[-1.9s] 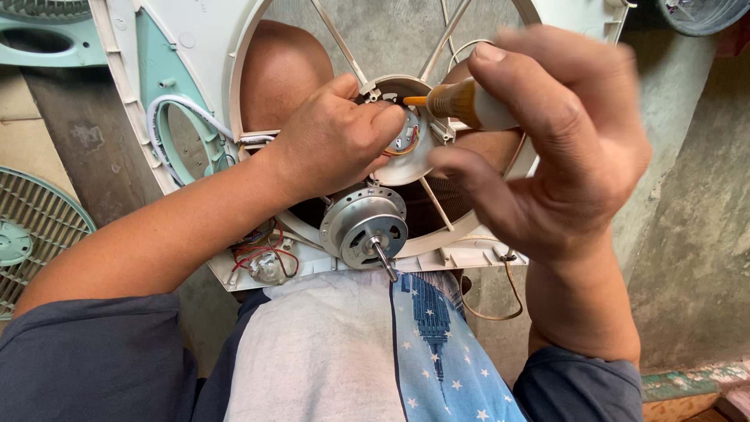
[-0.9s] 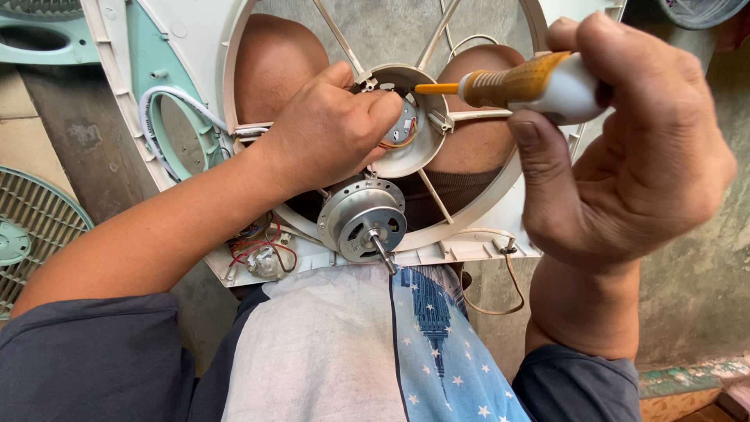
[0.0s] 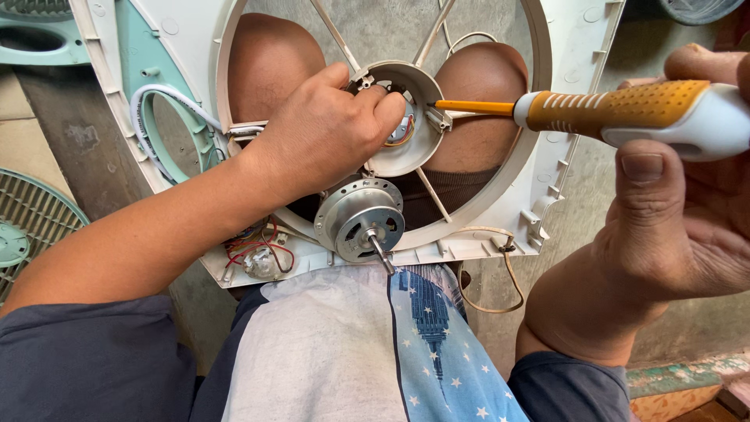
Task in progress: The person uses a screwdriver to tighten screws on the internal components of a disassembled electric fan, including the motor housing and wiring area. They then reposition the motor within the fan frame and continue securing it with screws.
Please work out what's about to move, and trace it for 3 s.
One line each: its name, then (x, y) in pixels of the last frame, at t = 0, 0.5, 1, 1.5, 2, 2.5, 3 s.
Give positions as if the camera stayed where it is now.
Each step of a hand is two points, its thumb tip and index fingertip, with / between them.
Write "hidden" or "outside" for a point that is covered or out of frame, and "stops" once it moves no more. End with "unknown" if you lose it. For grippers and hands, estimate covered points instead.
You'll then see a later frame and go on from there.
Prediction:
orange and white screwdriver: (580, 113) (650, 145) (606, 153) (606, 151) (587, 159) (594, 161) (594, 159)
left hand: (376, 118)/(369, 121) (343, 176)/(334, 166) (337, 137)/(323, 167) (363, 146)/(387, 129) (362, 133)/(380, 104) (366, 134)/(382, 107) (365, 124)/(378, 93)
right hand: (630, 143)/(702, 96) outside/(741, 157) (705, 180)/(691, 144) (726, 196)/(709, 146) (724, 229)/(693, 174) (725, 235)/(694, 177) (724, 238)/(693, 176)

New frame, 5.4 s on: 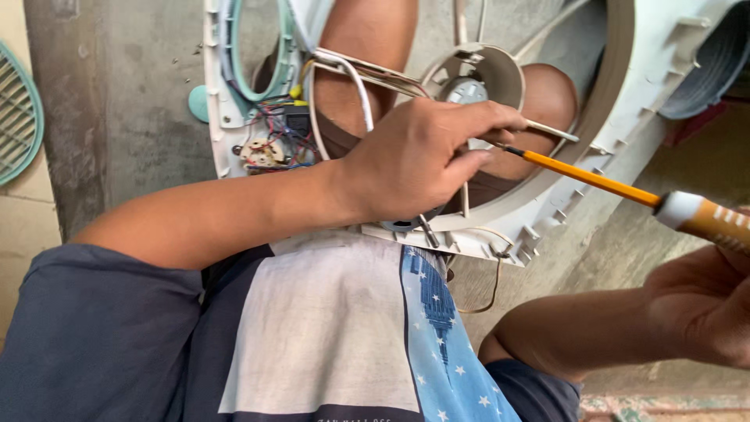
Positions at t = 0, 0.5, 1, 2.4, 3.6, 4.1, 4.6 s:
orange and white screwdriver: hidden (676, 217) (690, 188) (683, 168) hidden hidden (611, 211)
white box fan frame with motors: (451, 100) (474, 108) (471, 108) (466, 105) (464, 123) (454, 128) (453, 120)
small metal screw: hidden (505, 149) (508, 149) (516, 129) hidden hidden hidden
left hand: (491, 158)/(519, 121) (468, 122)/(498, 98) (485, 147)/(525, 106) (489, 69)/(510, 68) (462, 95)/(473, 83) (475, 114)/(490, 102) (450, 104)/(449, 101)

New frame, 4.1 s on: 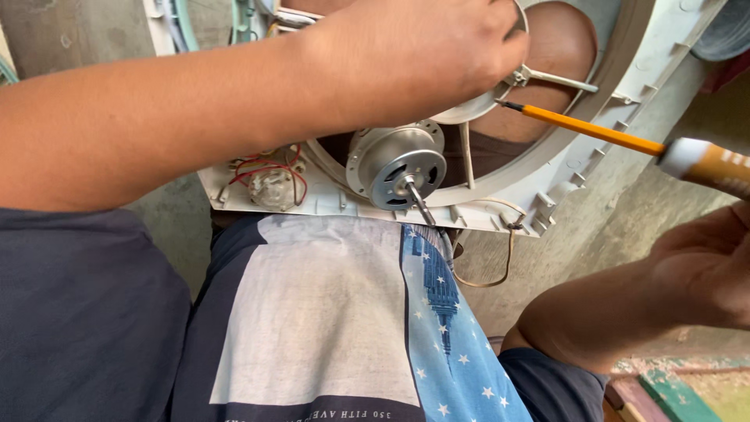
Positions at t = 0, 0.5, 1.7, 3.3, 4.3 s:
orange and white screwdriver: hidden (619, 155) (573, 139) (679, 154) (720, 143)
left hand: (458, 60)/(474, 43) (433, 54)/(432, 51) (430, 68)/(432, 52) unknown

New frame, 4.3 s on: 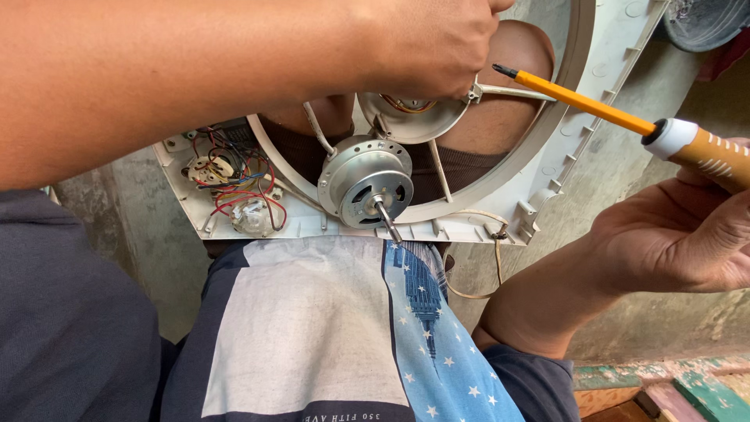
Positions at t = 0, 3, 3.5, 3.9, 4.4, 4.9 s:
orange and white screwdriver: (670, 138) hidden hidden hidden (618, 141) (608, 137)
white box fan frame with motors: (404, 91) (402, 75) stops

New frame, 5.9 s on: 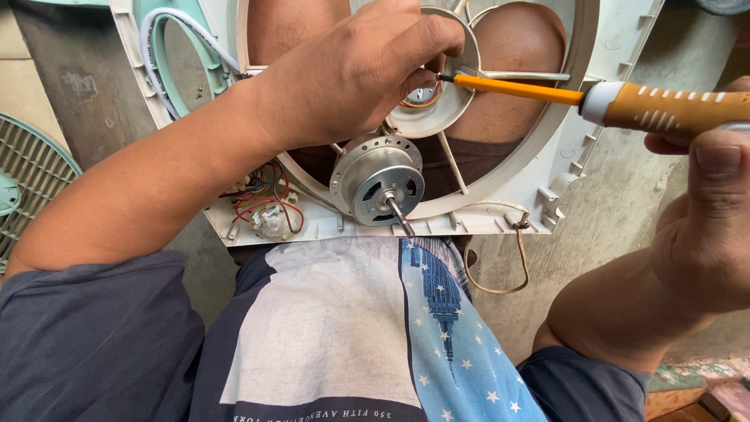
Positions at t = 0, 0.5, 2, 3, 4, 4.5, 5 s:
orange and white screwdriver: (615, 104) (601, 86) (589, 74) hidden (604, 84) (599, 86) hidden
small metal screw: (436, 76) (443, 49) (452, 32) hidden (470, 25) (466, 26) hidden
left hand: (424, 85)/(444, 55) (404, 71)/(398, 53) (401, 68)/(389, 54) (393, 98)/(398, 59) (397, 101)/(399, 53) (401, 89)/(399, 53) (403, 103)/(415, 49)
right hand: (665, 151)/(713, 123) (631, 127)/(715, 84) (599, 109)/(713, 64) unknown

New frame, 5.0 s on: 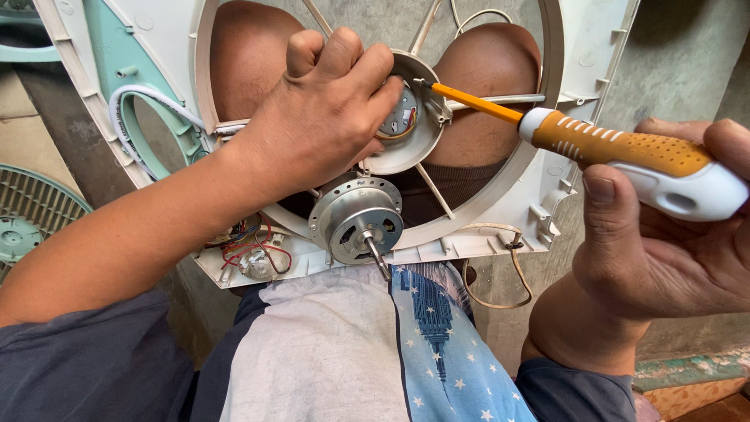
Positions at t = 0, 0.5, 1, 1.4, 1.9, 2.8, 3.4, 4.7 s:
orange and white screwdriver: hidden hidden hidden hidden hidden (507, 111) (464, 110) (398, 120)
left hand: (374, 142)/(377, 92) (384, 130)/(394, 91) (372, 142)/(390, 80) (378, 114)/(371, 95) (381, 101)/(372, 96) (360, 134)/(358, 109) (352, 135)/(354, 114) (330, 148)/(330, 143)

